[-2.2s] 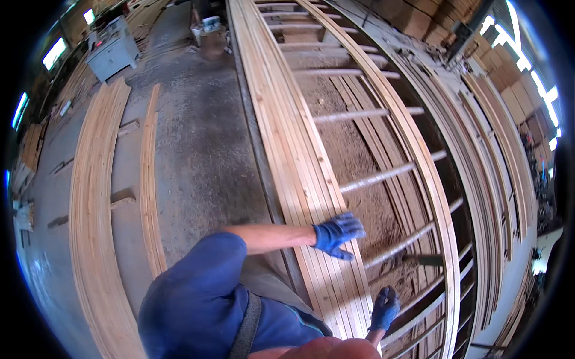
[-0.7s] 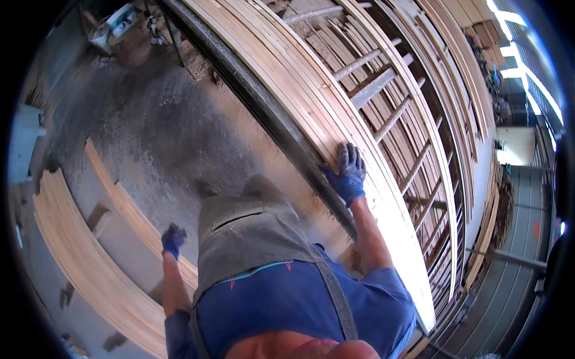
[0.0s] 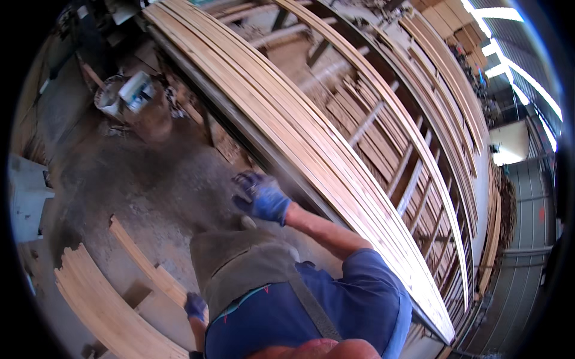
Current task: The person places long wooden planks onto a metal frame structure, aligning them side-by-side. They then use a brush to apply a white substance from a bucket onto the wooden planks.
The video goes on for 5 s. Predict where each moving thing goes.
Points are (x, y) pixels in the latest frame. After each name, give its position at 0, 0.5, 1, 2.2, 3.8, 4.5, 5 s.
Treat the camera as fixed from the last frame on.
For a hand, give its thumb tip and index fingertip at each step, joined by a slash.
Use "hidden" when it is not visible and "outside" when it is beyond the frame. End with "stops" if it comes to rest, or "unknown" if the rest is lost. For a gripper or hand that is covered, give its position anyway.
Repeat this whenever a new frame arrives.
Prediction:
bundle of long wooden planks: hidden (94, 343) (94, 343) (99, 316) (86, 346) (116, 354) (121, 348)
left hand: (192, 292)/(198, 291) (114, 253)/(122, 251) (110, 248)/(117, 244) (52, 251)/(53, 246) (60, 306)/(61, 301) (75, 292)/(76, 287) (85, 295)/(90, 288)
right hand: (237, 199)/(235, 180) (197, 175)/(205, 177) (87, 127)/(91, 127) (59, 272)/(61, 268) (61, 289)/(65, 296) (63, 312)/(64, 318) (51, 281)/(56, 288)

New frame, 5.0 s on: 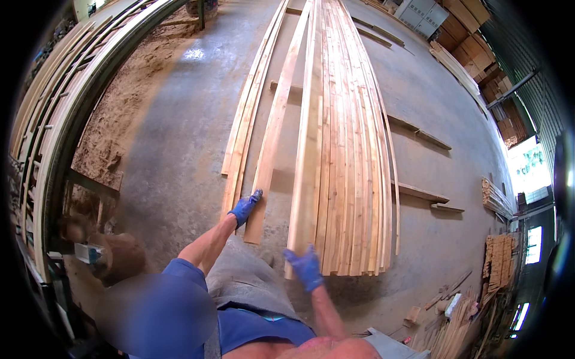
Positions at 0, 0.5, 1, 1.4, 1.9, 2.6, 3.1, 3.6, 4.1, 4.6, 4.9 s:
bundle of long wooden planks: (277, 117) (211, 114) (138, 98) (122, 98) (85, 121) (43, 137) (31, 174) (36, 177) (42, 171) (50, 128) (56, 123)
left hand: (256, 193)/(260, 203) (187, 177)/(202, 193) (111, 183)/(121, 190) (90, 186)/(99, 191) (63, 167)/(71, 179) (39, 160)/(32, 154) (32, 200)/(25, 194) (40, 201)/(35, 197) (39, 203)/(36, 197) (38, 196)/(37, 198) (39, 191)/(39, 195)
right hand: (287, 249)/(306, 245) (175, 213)/(196, 213) (146, 160)/(150, 165) (157, 72)/(144, 79) (117, 70)/(122, 68) (54, 114)/(53, 121) (37, 154)/(39, 161) (36, 158)/(36, 155) (46, 158)/(49, 155) (43, 163)/(50, 157) (42, 163)/(49, 158)

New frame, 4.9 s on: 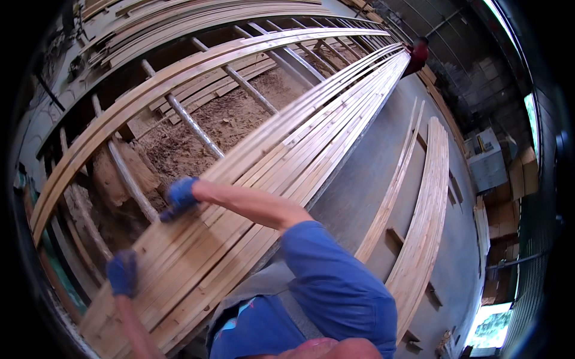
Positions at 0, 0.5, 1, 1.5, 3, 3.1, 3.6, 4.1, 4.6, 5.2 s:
bundle of long wooden planks: (238, 163) (238, 166) (165, 231) (160, 232) (118, 243) stops
row of long wooden planks: (247, 224) (247, 224) (247, 224) (247, 224) (180, 278) (180, 277) (168, 272) (167, 281) (161, 296) (161, 300)
left hand: (133, 256)/(128, 256) (135, 251)/(133, 254) (142, 239)/(137, 248) (138, 273)/(123, 268) (128, 282)/(108, 287) (135, 308)/(120, 315) outside outside outside outside/(131, 357)
right hand: (166, 222)/(182, 208) (175, 215)/(186, 205) (182, 196)/(190, 194) (164, 209)/(160, 201) (171, 271)/(163, 265) (171, 272)/(168, 270) (178, 246)/(168, 236) (154, 251)/(155, 251) (159, 291)/(161, 280) (151, 279)/(155, 270)

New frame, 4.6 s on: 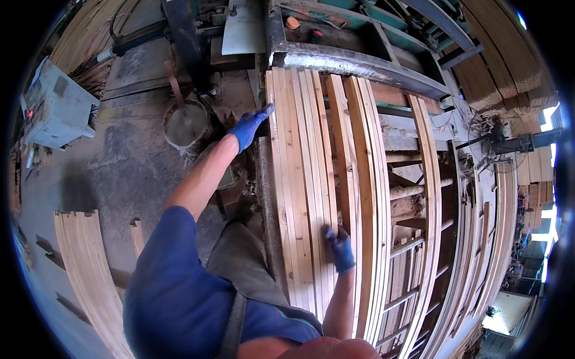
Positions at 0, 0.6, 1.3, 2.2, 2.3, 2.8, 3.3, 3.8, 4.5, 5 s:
bundle of long wooden planks: (375, 211) (375, 211) (375, 211) (375, 211) (375, 211) (378, 264) (360, 241) stops
row of long wooden planks: (307, 206) (303, 200) (303, 200) (299, 206) (297, 207) (305, 246) (327, 235) stops
left hand: (272, 108)/(271, 109) (281, 92)/(278, 97) (283, 97)/(280, 102) (297, 88)/(289, 69) (294, 89)/(288, 69) (269, 142)/(269, 123) (171, 225)/(165, 216) (161, 191)/(159, 189) (154, 191)/(156, 189) (178, 219)/(181, 215)
right hand: (327, 230)/(325, 227) (340, 231)/(337, 233) (308, 227)/(323, 215) (309, 228)/(310, 225) (308, 231)/(309, 227) (399, 260)/(395, 266) (370, 275)/(367, 277) (287, 253)/(289, 243) (216, 169)/(217, 173) (198, 150)/(202, 154)

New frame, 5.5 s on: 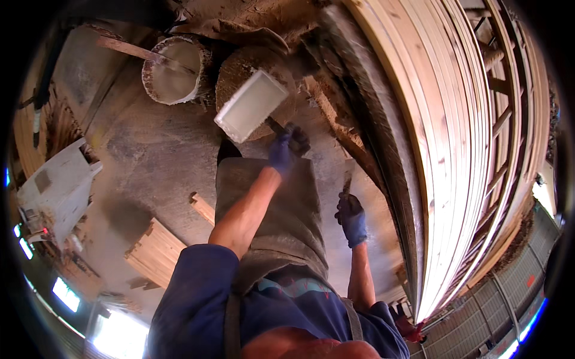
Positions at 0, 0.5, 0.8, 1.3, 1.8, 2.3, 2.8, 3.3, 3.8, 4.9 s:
rectangular glue scoop with handle: (251, 106) (201, 93) (160, 96) (164, 107) (190, 118) (195, 110) (195, 116) (176, 104) (163, 110) (199, 116)
putty knife: (347, 182) (297, 135) (284, 97) (292, 96) (277, 96) (278, 105) (242, 143) (275, 108) (283, 103) (270, 109)
left hand: (291, 126)/(297, 129) (219, 135)/(228, 147) (186, 142)/(192, 155) (184, 154)/(191, 159) (206, 161)/(210, 166) (213, 146)/(212, 155) (225, 148)/(225, 162) (200, 141)/(207, 145) (186, 148)/(189, 153) (216, 153)/(217, 158)
right hand: (343, 199)/(340, 198) (308, 152)/(312, 143) (290, 106)/(294, 103) (293, 99)/(300, 101) (290, 104)/(285, 104) (297, 120)/(293, 114) (261, 168)/(247, 146) (290, 122)/(293, 112) (286, 109)/(292, 109) (290, 127)/(286, 117)

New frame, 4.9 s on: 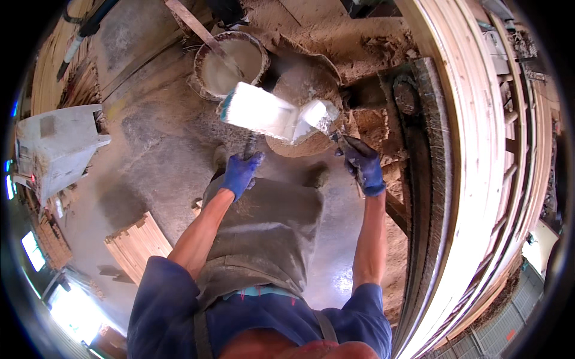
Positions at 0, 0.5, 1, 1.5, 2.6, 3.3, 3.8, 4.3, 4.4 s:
rectangular glue scoop with handle: (260, 112) (273, 109) (246, 101) (242, 111) (241, 98) (236, 113) (243, 124) (247, 120) (257, 117)
putty knife: (329, 128) (300, 152) (340, 137) (323, 124) (338, 123) (315, 142) (312, 131) (315, 132) (306, 135)
left hand: (260, 156)/(259, 162) (275, 154)/(269, 167) (247, 147)/(250, 153) (246, 156)/(249, 162) (238, 143)/(239, 151) (238, 153)/(239, 162) (247, 168)/(248, 170) (249, 165)/(249, 172) (255, 162)/(254, 171)
right hand: (345, 149)/(341, 139) (324, 190)/(318, 170) (348, 142)/(345, 144) (333, 133)/(329, 130) (344, 128)/(344, 127) (325, 152)/(321, 149) (323, 143)/(317, 143) (331, 153)/(328, 145) (330, 163)/(328, 154)

